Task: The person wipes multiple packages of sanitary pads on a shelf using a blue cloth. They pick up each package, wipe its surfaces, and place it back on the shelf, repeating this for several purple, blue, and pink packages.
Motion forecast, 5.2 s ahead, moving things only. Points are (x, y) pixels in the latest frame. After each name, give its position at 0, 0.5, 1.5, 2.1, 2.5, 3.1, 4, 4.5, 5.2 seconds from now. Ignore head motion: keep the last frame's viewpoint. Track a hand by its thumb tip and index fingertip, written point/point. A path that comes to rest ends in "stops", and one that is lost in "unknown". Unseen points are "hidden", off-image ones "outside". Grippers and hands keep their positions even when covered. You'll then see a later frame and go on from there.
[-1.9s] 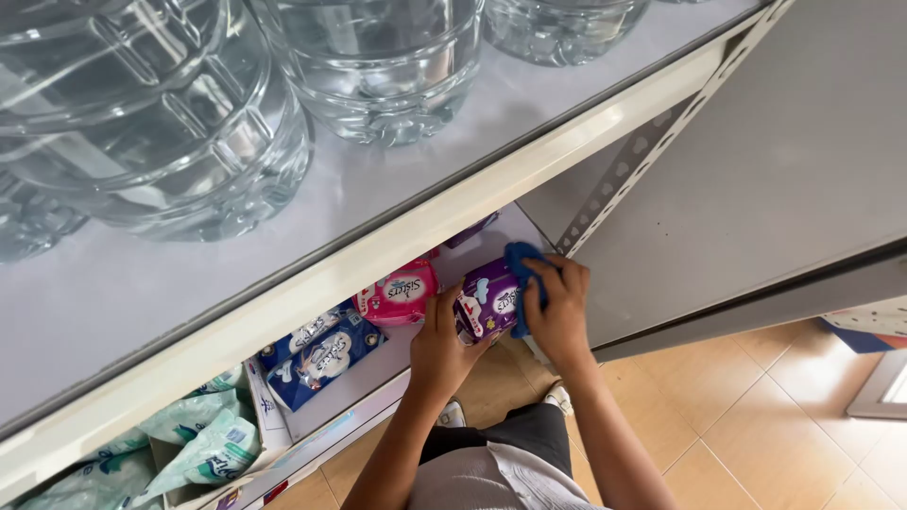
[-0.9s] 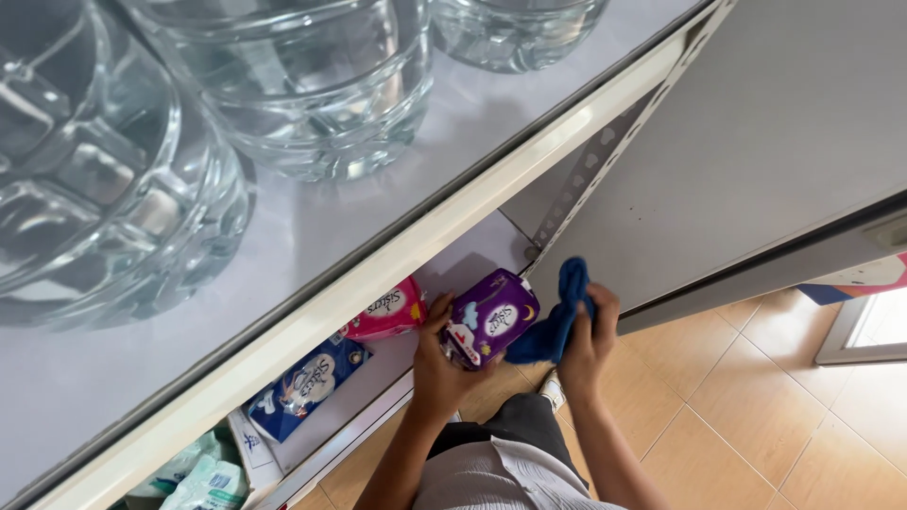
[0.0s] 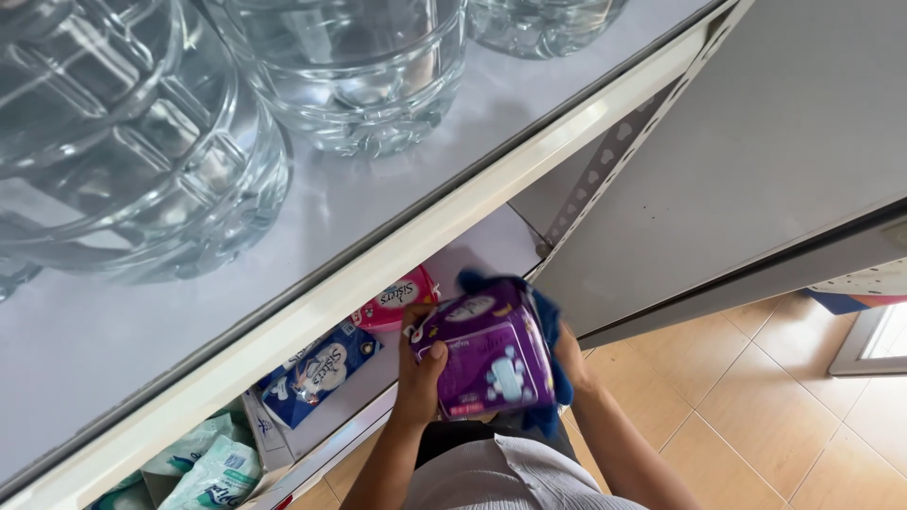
blue cloth: (547, 347) (553, 360) (603, 298) (643, 406) (714, 353) (672, 337) (553, 413) (663, 331) (605, 307)
purple sanitary pad pack: (485, 351) (528, 280) (617, 361) outside outside outside outside (846, 338) (792, 343)
left hand: (442, 342)/(440, 312) (478, 315)/(459, 286) (516, 374)/(505, 302) (618, 374)/(578, 303) (619, 405)/(604, 328) (593, 394)/(579, 314) (577, 344)/(541, 256) (554, 373)/(559, 316) (554, 379)/(544, 321)
right hand: (540, 318)/(520, 303) (595, 330)/(558, 295) (626, 353)/(600, 329) (704, 372)/(675, 337) (704, 395)/(721, 343) (692, 339)/(663, 307) (580, 360)/(551, 335) (655, 361)/(626, 315) (614, 304)/(591, 264)

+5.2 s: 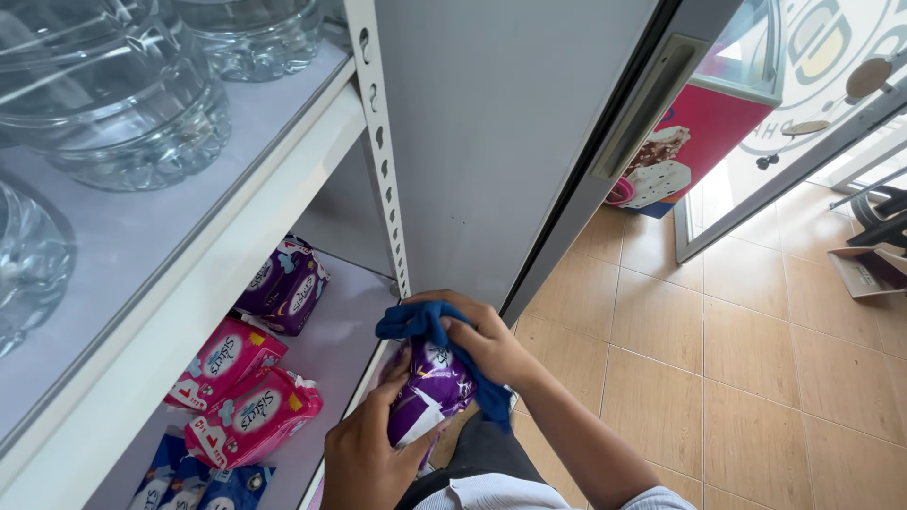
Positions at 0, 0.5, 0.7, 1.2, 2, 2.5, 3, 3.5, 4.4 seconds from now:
blue cloth: (442, 337) (450, 365) (413, 367) (401, 345) (388, 324) (404, 334) (427, 345) (376, 370) (443, 393)
purple sanitary pad pack: (429, 385) (368, 355) (342, 333) (327, 308) (283, 319) stops
purple sanitary pad pack: (295, 293) (295, 293) (295, 293) (295, 293) hidden hidden (357, 352) (339, 340) (389, 354)
left hand: (440, 425)/(401, 381) (350, 376)/(320, 355) (379, 360)/(331, 355) (362, 338)/(312, 316) (300, 308)/(275, 289) (293, 308)/(263, 289) (349, 383)/(290, 362) (366, 377)/(293, 358) (335, 375)/(326, 342)
right hand: (447, 331)/(412, 305) (452, 330)/(418, 342) (415, 346)/(412, 317) (400, 358)/(404, 312) (388, 340)/(391, 301) (409, 336)/(410, 297) (413, 342)/(448, 324) (386, 394)/(362, 367) (407, 340)/(392, 282)

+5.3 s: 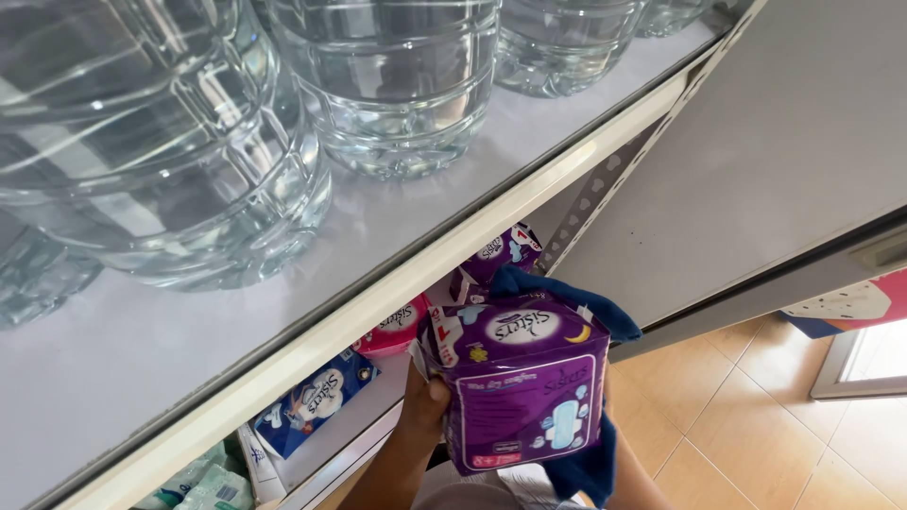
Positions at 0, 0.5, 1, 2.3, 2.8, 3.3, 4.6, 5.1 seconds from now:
blue cloth: (588, 382) (616, 322) (501, 345) (498, 348) (573, 320) (620, 332) (624, 402) (587, 328)
purple sanitary pad pack: (519, 380) (502, 328) (498, 321) (518, 296) (502, 349) (536, 381) (548, 278) (562, 332)
left hand: (436, 387)/(460, 319) (507, 373)/(457, 282) (504, 375)/(466, 311) (482, 336)/(456, 285) (497, 358)/(470, 291) (493, 310)/(544, 287) (492, 264)/(528, 244) (573, 375)/(539, 264)
right hand: (591, 335)/(570, 298) (612, 338)/(619, 270) (512, 364)/(495, 318) (470, 385)/(460, 353) (553, 286)/(534, 258) (562, 321)/(557, 287) (626, 403)/(654, 376) (590, 351)/(590, 305)

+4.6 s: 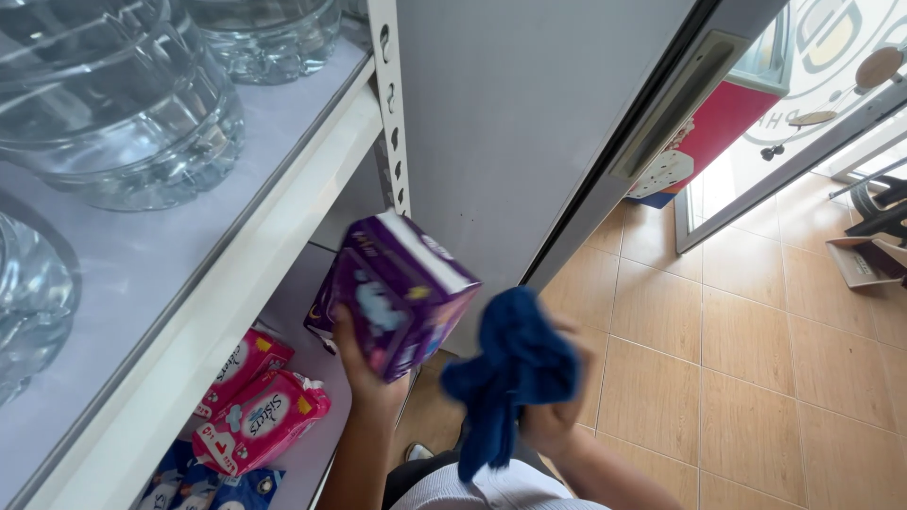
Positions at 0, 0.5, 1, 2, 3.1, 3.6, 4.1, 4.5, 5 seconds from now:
blue cloth: (510, 368) (443, 325) (512, 294) (456, 400) (430, 340) (409, 339) (385, 327) (379, 340) (393, 326)
purple sanitary pad pack: (401, 293) (435, 335) (397, 337) (408, 361) (392, 325) (381, 312) (350, 301) (343, 295) (343, 295)
left hand: (338, 312)/(370, 271) (466, 367)/(380, 289) (382, 358)/(314, 317) (339, 393)/(302, 353) (404, 360)/(362, 340) (340, 355)/(321, 309) (323, 353)/(293, 309) (221, 352)/(201, 330) (152, 383)/(128, 373)
right hand: (512, 368)/(521, 332) (458, 342)/(433, 305) (521, 298)/(514, 277) (448, 320)/(430, 320) (414, 358)/(440, 305) (396, 351)/(393, 314) (374, 337)/(362, 296) (379, 335)/(370, 294) (387, 312)/(399, 276)

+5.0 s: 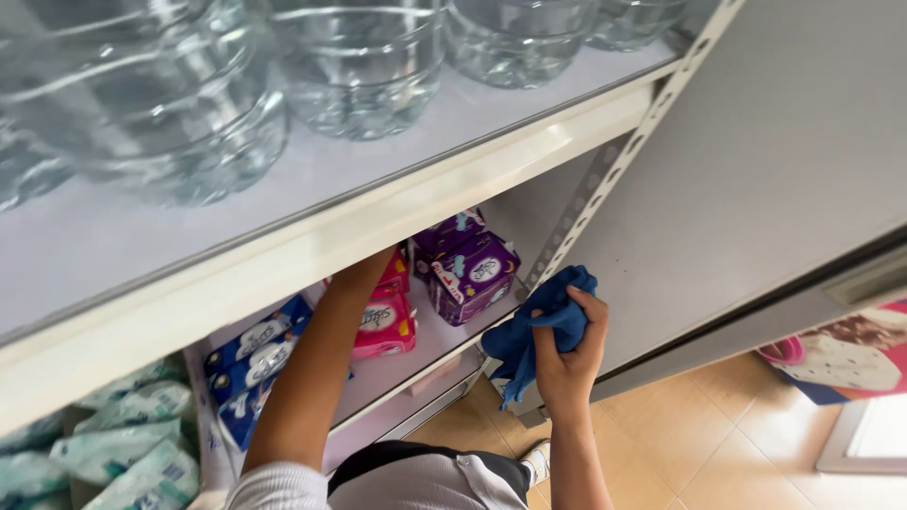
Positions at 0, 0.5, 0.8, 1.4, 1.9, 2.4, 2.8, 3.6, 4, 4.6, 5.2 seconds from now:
blue cloth: (539, 329) (619, 403) (613, 430) (650, 478) (620, 449) (623, 434) (648, 398) (548, 488) (678, 446) (607, 426) (636, 455)
purple sanitary pad pack: hidden (552, 348) (549, 374) (576, 425) (599, 409) (577, 369) (582, 363) (581, 395) (612, 391) (572, 351) (548, 391)
left hand: (345, 260)/(337, 243) (516, 322)/(522, 304) (572, 397)/(555, 367) (596, 438)/(582, 400) (596, 455)/(574, 391) (565, 404)/(537, 335) (576, 404)/(545, 345) (570, 375)/(567, 295) (551, 382)/(565, 325) (560, 427)/(532, 317) (519, 393)/(530, 327)
right hand: (540, 315)/(571, 291) (627, 400)/(687, 381) (617, 425)/(667, 398) outside/(710, 485) (585, 450)/(602, 415) (600, 464)/(613, 409) (618, 420)/(647, 375) (692, 433)/(636, 357) (617, 480)/(698, 397) (568, 456)/(607, 413) (669, 446)/(674, 358)

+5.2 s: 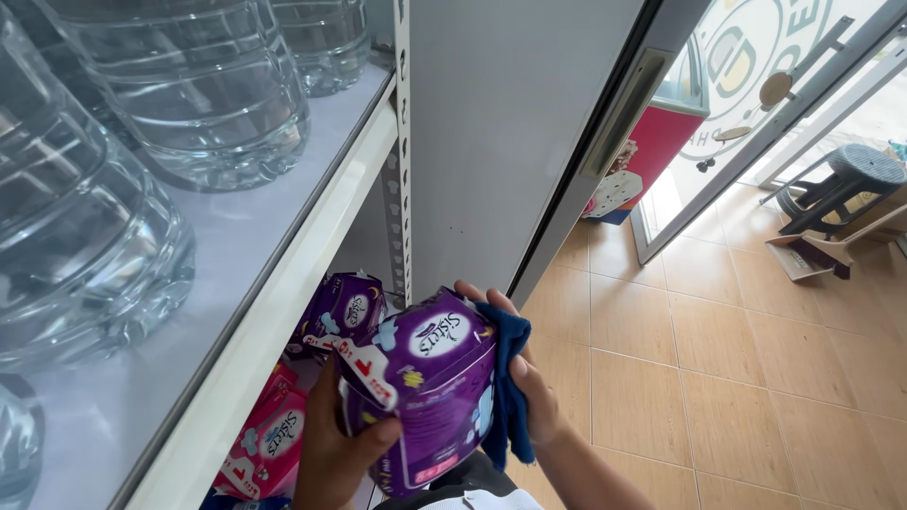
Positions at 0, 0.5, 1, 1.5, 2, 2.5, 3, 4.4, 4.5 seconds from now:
blue cloth: (509, 382) (522, 475) (536, 391) (490, 404) (470, 437) (485, 337) (453, 405) (529, 374) (535, 374)
purple sanitary pad pack: (421, 390) (455, 402) (465, 369) (380, 339) (463, 349) (447, 385) (474, 350) (429, 396) (435, 393)
left hand: (396, 414)/(379, 346) (385, 411)/(405, 347) (486, 430)/(407, 377) (451, 400)/(349, 354) (482, 432)/(421, 340) (464, 447)/(432, 360) (484, 436)/(426, 328) (369, 404)/(406, 365) (375, 404)/(409, 363)
right hand: (520, 359)/(488, 290) (508, 345)/(452, 325) (560, 356)/(522, 303) (480, 424)/(489, 342) (469, 486)/(471, 430) (487, 359)/(454, 302) (472, 426)/(428, 358) (535, 381)/(493, 318) (546, 376)/(509, 319)

